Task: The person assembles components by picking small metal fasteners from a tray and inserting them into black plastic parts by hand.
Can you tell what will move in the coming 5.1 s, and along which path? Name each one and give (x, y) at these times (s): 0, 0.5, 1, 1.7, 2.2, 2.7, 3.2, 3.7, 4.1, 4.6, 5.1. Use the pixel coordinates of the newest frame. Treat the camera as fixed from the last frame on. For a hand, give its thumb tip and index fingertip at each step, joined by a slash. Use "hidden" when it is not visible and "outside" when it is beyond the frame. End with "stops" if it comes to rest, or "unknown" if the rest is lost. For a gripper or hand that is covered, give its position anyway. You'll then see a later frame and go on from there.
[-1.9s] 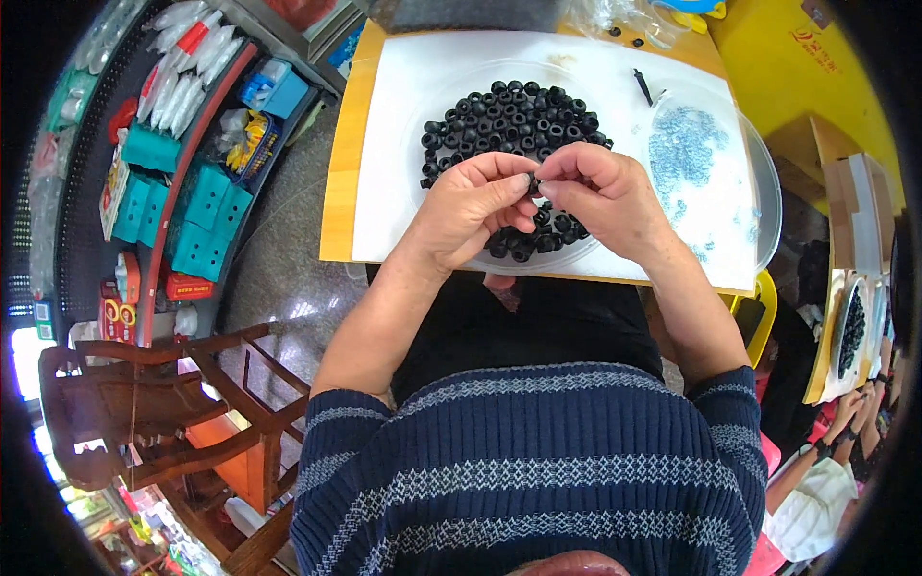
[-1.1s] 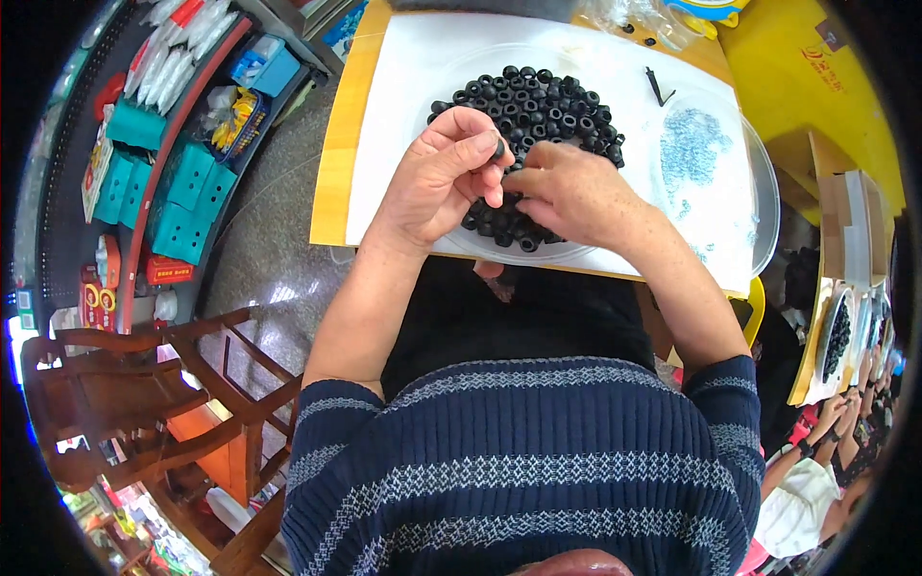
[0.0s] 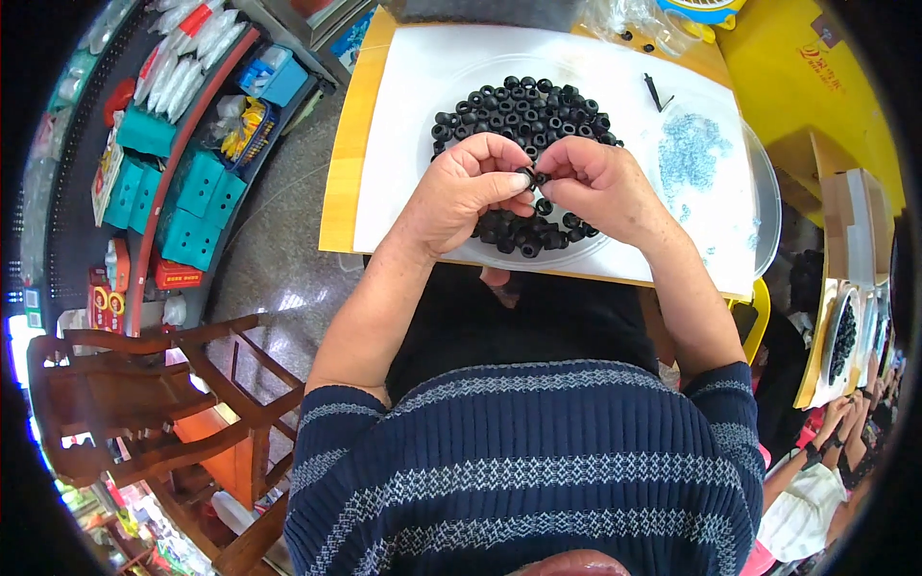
right hand: (559, 183)/(554, 170) (561, 176)/(551, 157) (555, 176)/(546, 161) (557, 149)/(543, 159) (548, 152)/(526, 196) (547, 159)/(543, 154) (552, 159)/(546, 162) stops

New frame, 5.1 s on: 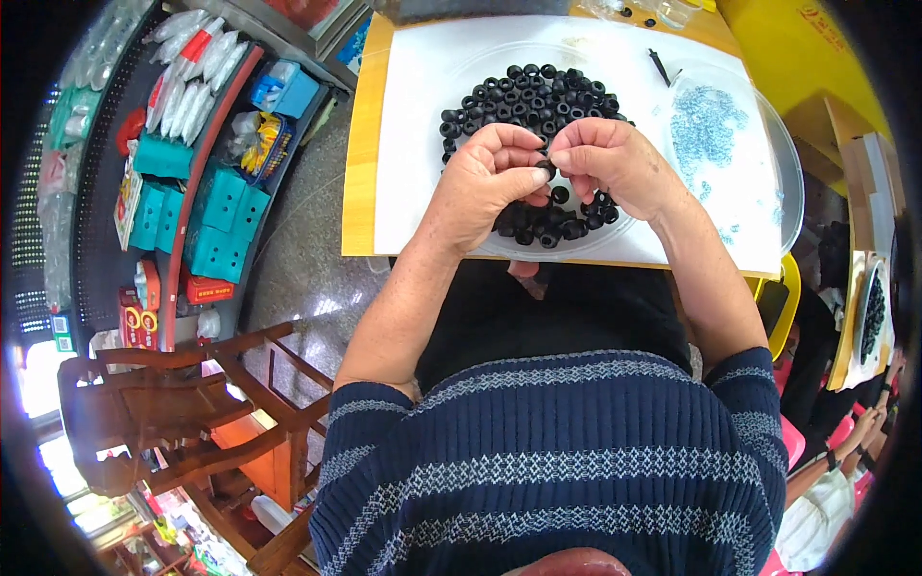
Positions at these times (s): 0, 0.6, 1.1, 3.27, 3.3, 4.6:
black round plastic part: (545, 168) (541, 158) (538, 154) (542, 165) (541, 164) (505, 120)
left hand: (546, 168)/(542, 142) (544, 161)/(532, 130) (536, 157)/(524, 128) (540, 162)/(531, 134) (539, 161)/(530, 133) (493, 106)/(494, 92)
right hand: (562, 152)/(559, 157) (558, 135)/(544, 173) (562, 130)/(546, 167) (565, 149)/(553, 170) (565, 149)/(552, 170) (633, 139)/(596, 145)

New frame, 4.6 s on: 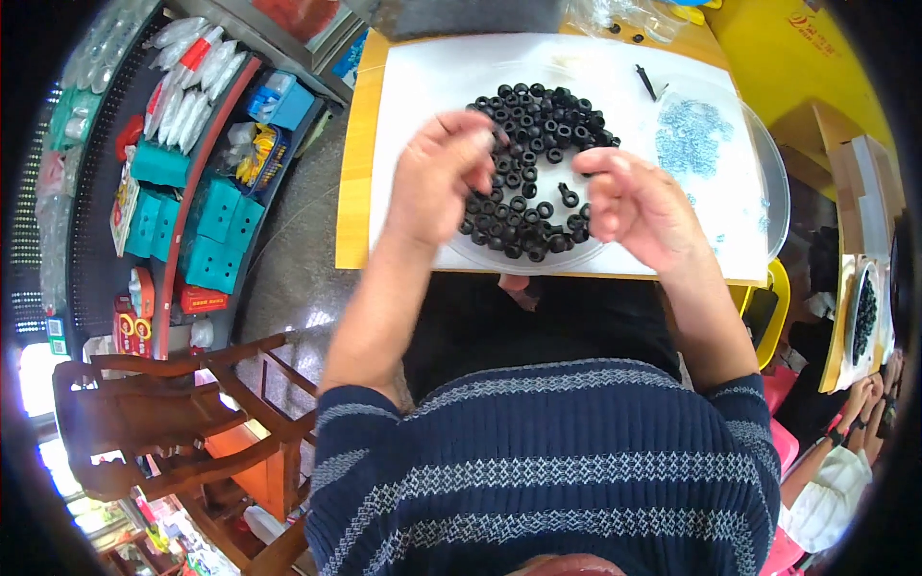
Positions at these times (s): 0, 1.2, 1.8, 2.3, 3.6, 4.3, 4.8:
black round plastic part: hidden (555, 172) (545, 173) (546, 177) (534, 172) (536, 173) (545, 185)
left hand: (487, 124)/(488, 110) (555, 181)/(562, 164) (543, 168)/(551, 154) (537, 169)/(548, 155) (523, 163)/(540, 148) (531, 168)/(542, 152) (542, 179)/(543, 163)
right hand: (621, 155)/(585, 161) (752, 202)/(749, 194) (738, 192)/(728, 180) (608, 180)/(605, 170) (588, 188)/(576, 178) (574, 166)/(564, 160) (566, 169)/(557, 169)

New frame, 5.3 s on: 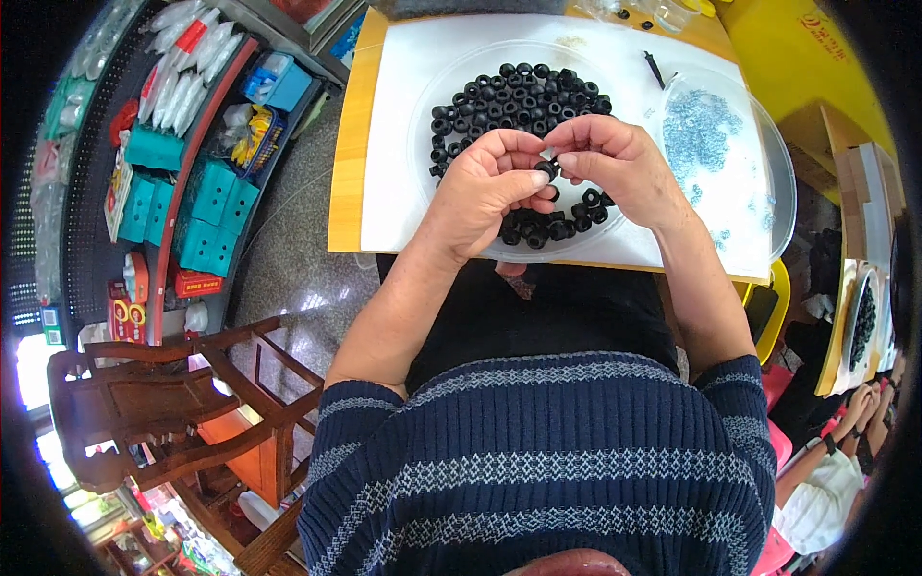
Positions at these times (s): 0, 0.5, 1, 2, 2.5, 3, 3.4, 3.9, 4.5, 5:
black round plastic part: (545, 171) (549, 174) (540, 163) (537, 157) (530, 150) hidden hidden hidden hidden hidden
left hand: (546, 168)/(546, 142) (549, 171)/(551, 144) (535, 153)/(527, 126) (533, 147)/(548, 157) (527, 147)/(540, 148) outside (548, 108)/(546, 105) (553, 145)/(558, 133) (540, 165)/(558, 147) (544, 175)/(557, 152)
right hand: (568, 153)/(554, 140) (567, 160)/(552, 141) (551, 171)/(546, 128) (540, 168)/(553, 161) (744, 208)/(744, 202) (738, 194)/(736, 188) (742, 182)/(740, 173) (726, 182)/(722, 172) (599, 172)/(590, 160) (567, 168)/(569, 166)

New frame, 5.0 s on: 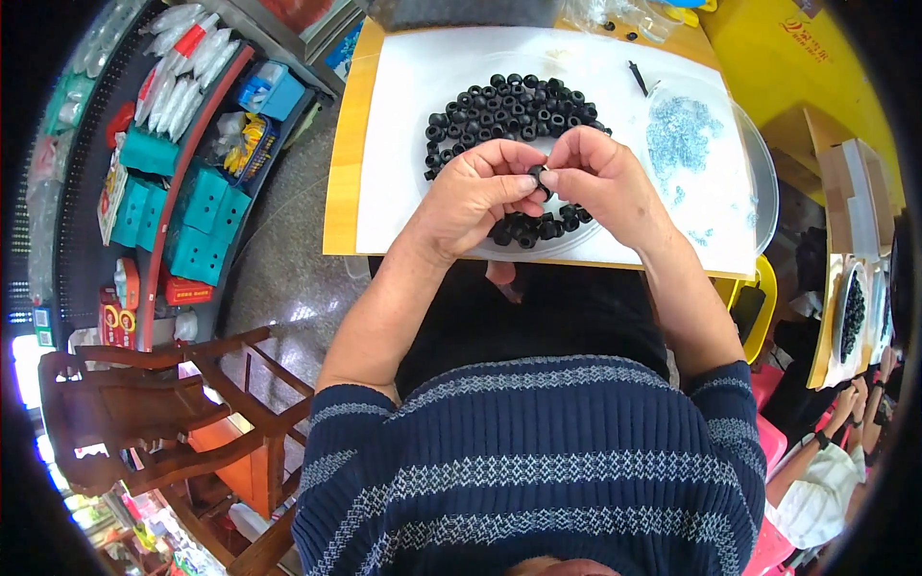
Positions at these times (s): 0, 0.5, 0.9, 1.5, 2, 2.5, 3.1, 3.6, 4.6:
black round plastic part: (537, 177) (505, 150) (507, 152) (521, 164) (526, 167) (526, 167) (531, 171) (530, 167) (524, 157)
left hand: (533, 176)/(545, 155) (498, 148)/(513, 125) (498, 150)/(514, 129) (513, 159)/(521, 142) (523, 165)/(528, 148) (525, 164)/(528, 147) (529, 167)/(527, 151) (528, 163)/(527, 144) (517, 145)/(530, 157)
right hand: (555, 169)/(556, 168) (593, 151)/(585, 144) (603, 156)/(597, 154) (561, 158)/(557, 146) (555, 158)/(545, 146) (554, 157)/(543, 150) (554, 162)/(543, 156) (543, 168)/(535, 150) (532, 170)/(552, 152)

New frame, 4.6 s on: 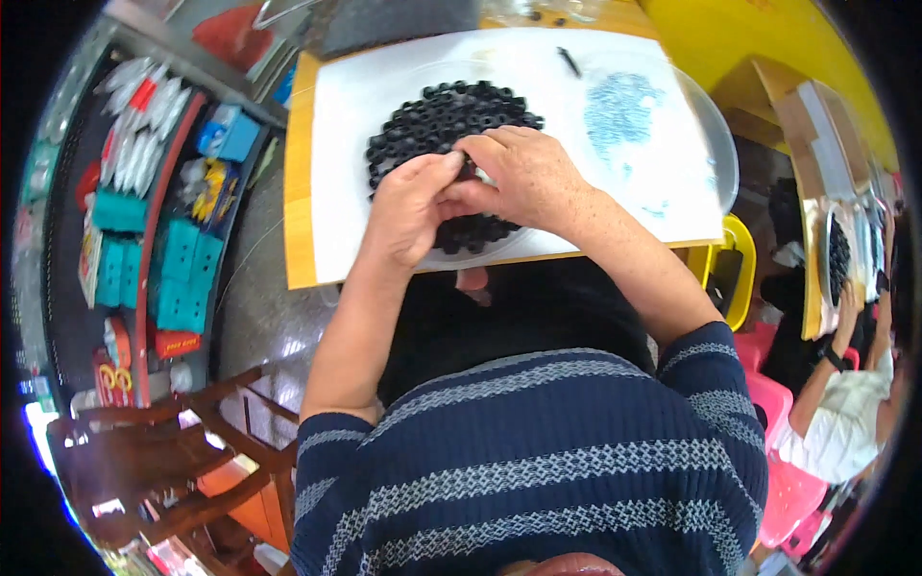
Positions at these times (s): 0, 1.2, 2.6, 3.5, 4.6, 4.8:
left hand: (455, 152)/(470, 161) outside (468, 169)/(474, 148) (450, 158)/(459, 138) (444, 151)/(449, 144) (453, 155)/(460, 146)
right hand: (475, 174)/(493, 153) (712, 150)/(708, 140) (667, 168)/(660, 160) (546, 166)/(536, 157) (483, 159)/(475, 152) (482, 161)/(478, 154)

